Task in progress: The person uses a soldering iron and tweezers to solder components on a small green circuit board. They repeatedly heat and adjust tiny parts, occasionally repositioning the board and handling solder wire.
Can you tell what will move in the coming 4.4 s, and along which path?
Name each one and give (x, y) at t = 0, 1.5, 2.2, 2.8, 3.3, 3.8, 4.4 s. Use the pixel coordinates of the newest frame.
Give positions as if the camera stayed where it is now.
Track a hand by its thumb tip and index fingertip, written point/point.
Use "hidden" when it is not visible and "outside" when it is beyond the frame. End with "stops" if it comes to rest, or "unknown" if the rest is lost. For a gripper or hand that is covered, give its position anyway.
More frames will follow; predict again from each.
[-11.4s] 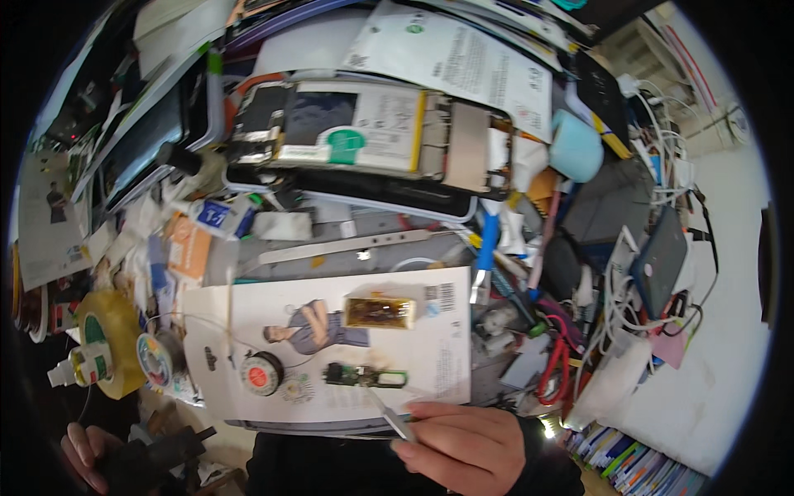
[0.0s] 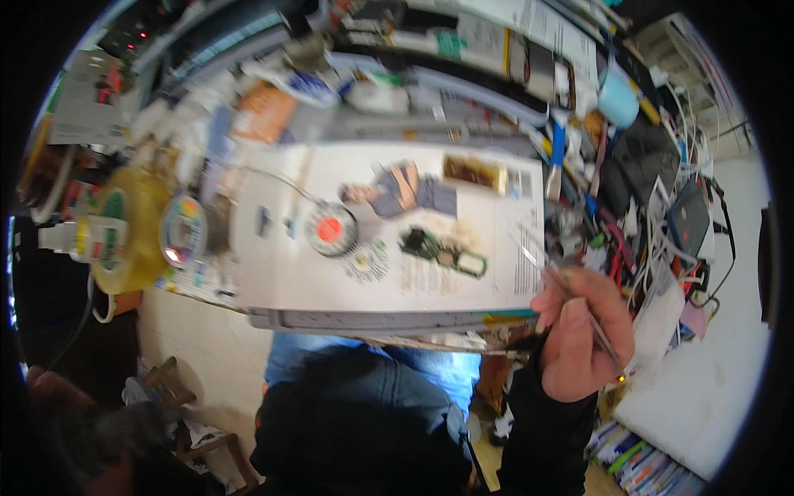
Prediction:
metal tweezers: (581, 312) hidden hidden (547, 322) (619, 296) (616, 308) (564, 367)
right hand: (568, 307)/(564, 277) (601, 270)/(606, 247) (574, 285)/(577, 253) (538, 295)/(563, 277) (588, 344)/(633, 318) (577, 356)/(626, 323) (558, 321)/(581, 306)

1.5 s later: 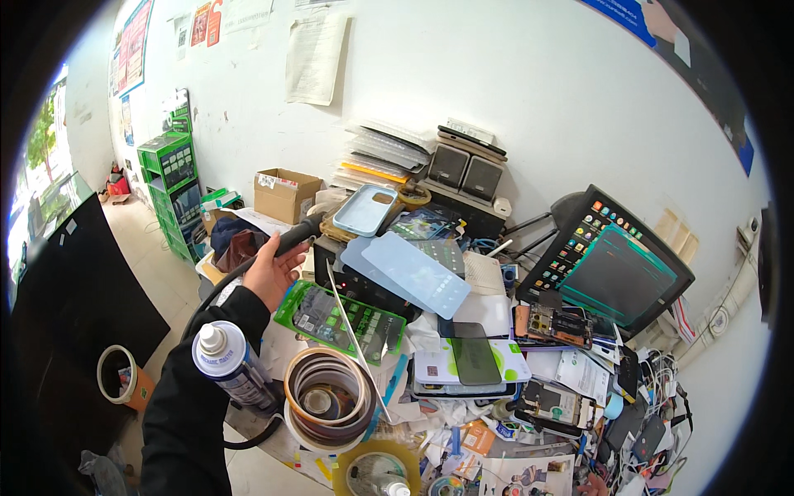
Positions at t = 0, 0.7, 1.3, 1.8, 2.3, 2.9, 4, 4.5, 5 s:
black hot air soldering gun: (290, 238) (304, 262) hidden hidden hidden hidden hidden hidden hidden
metal tweezers: hidden hidden outside (601, 489) (601, 493) outside outside outside outside
left hand: (273, 232)/(294, 237) (92, 235)/(151, 214) (378, 188)/(387, 212) (397, 220)/(400, 231) (381, 219)/(388, 221) outside outside stops
right hand: (594, 483)/(597, 471) (581, 493)/(583, 479) outside/(579, 490) outside/(606, 493) outside/(604, 495) outside outside outside outside

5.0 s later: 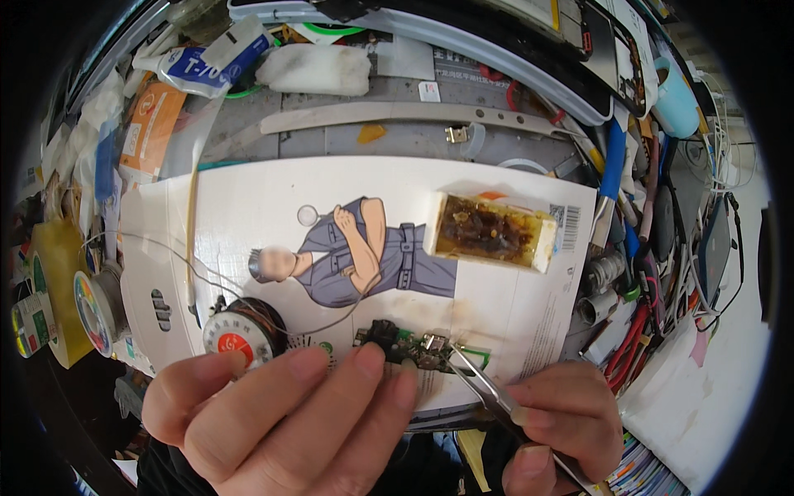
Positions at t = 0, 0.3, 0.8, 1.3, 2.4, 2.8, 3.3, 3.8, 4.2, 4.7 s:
metal tweezers: (515, 419) (514, 420) (508, 418) (507, 417) (510, 417) (509, 414) (510, 415) (505, 413) stops
left hand: (393, 385)/(409, 374) (382, 391)/(401, 399) (413, 376)/(438, 375) (401, 378)/(416, 375) (400, 380)/(421, 377) (400, 380)/(421, 377) (404, 377)/(425, 376) (402, 379)/(423, 376) (401, 386)/(423, 381) (396, 398)/(412, 388)
right hand: (518, 451)/(524, 412) (514, 454)/(523, 412) (505, 446)/(516, 413) (504, 448)/(519, 414) (503, 453)/(514, 414) (499, 451)/(514, 411) (507, 446)/(515, 414) (511, 437)/(520, 412) (510, 441)/(519, 412) (503, 440)/(511, 416)

